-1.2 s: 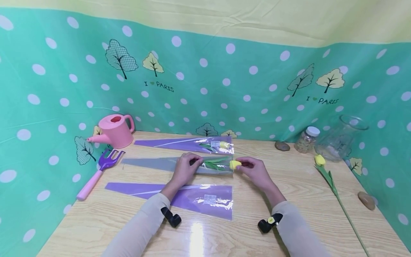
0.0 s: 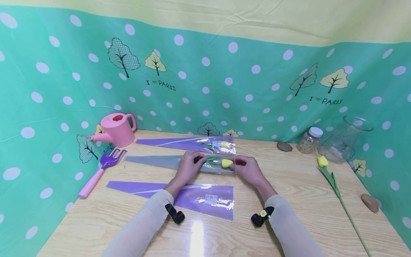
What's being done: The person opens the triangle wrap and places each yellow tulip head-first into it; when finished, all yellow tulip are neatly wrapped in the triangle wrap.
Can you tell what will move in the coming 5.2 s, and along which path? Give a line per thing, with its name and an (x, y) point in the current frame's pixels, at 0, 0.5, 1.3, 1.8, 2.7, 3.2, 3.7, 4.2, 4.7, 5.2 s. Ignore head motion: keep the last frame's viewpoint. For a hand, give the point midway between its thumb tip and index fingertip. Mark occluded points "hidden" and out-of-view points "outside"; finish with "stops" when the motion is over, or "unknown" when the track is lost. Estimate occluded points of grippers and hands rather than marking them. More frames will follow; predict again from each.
yellow tulip: (204, 161) (194, 161) stops
yellow tulip: (339, 197) (339, 197) (339, 197) (339, 197) (339, 197) (339, 197) (339, 197) (339, 197) (341, 199) (335, 179)
left hand: (203, 159) (203, 174) (204, 193) (205, 192) (205, 190) (202, 189) stops
right hand: (229, 164) (239, 175) (229, 199) (231, 192) (230, 184) (239, 178) (318, 183) (351, 200) (351, 203) (333, 187)

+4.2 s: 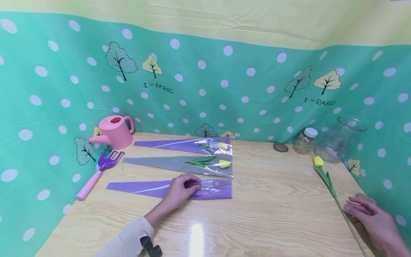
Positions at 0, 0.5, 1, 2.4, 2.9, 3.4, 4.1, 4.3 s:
yellow tulip: (335, 196) (335, 198) (327, 178) (269, 172) (251, 178) (247, 180) (244, 188) (247, 190)
right hand: (346, 199) (345, 202) (327, 186) (258, 176) (242, 181) stops

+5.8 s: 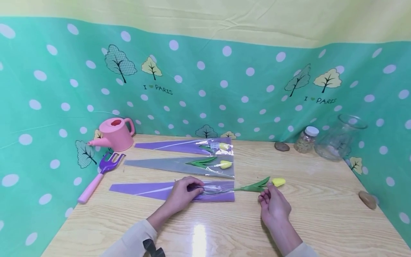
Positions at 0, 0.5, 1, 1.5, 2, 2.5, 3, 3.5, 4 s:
yellow tulip: (238, 189) (235, 187) (232, 185) (223, 188) (214, 191) (213, 191) (212, 193) (212, 193) (206, 192)
right hand: (267, 184) (263, 180) (259, 180) (248, 183) (239, 185) (239, 186) (258, 176) (252, 188) (245, 186)

